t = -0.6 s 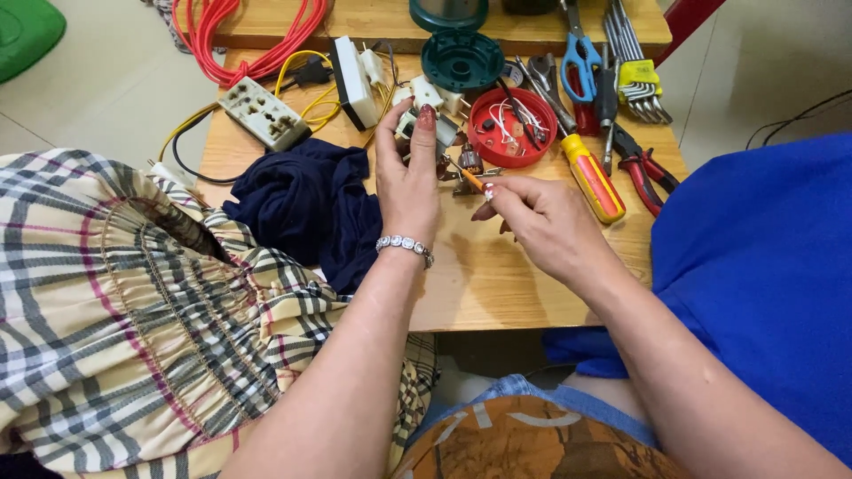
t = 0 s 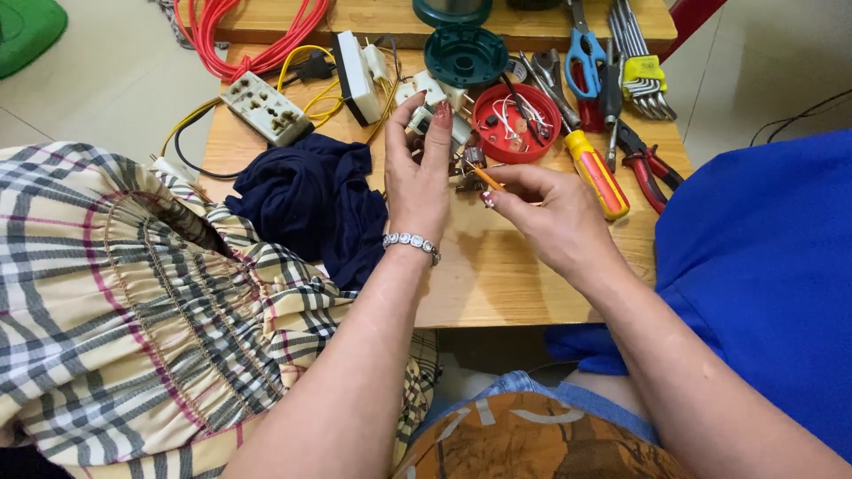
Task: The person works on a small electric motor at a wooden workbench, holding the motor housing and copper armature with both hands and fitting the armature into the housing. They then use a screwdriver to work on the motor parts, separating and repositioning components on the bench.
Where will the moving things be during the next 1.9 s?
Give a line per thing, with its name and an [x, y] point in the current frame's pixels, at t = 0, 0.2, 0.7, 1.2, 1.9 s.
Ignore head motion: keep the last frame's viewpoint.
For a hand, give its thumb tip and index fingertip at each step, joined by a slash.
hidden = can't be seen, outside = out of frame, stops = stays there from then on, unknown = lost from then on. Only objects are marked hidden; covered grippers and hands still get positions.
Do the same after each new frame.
small metal motor assembly: [434, 129] [437, 130] [468, 136] stops
thin orange screwdriver: [490, 181] [498, 182] [538, 208] [535, 201] [538, 196]
left hand: [447, 111]/[425, 96] [452, 115]/[421, 100] [496, 127]/[460, 98] [488, 125]/[463, 98] [489, 124]/[459, 98]
right hand: [493, 202]/[485, 174] [496, 203]/[491, 177] [514, 154]/[494, 176] [497, 160]/[500, 172] [485, 181]/[500, 167]

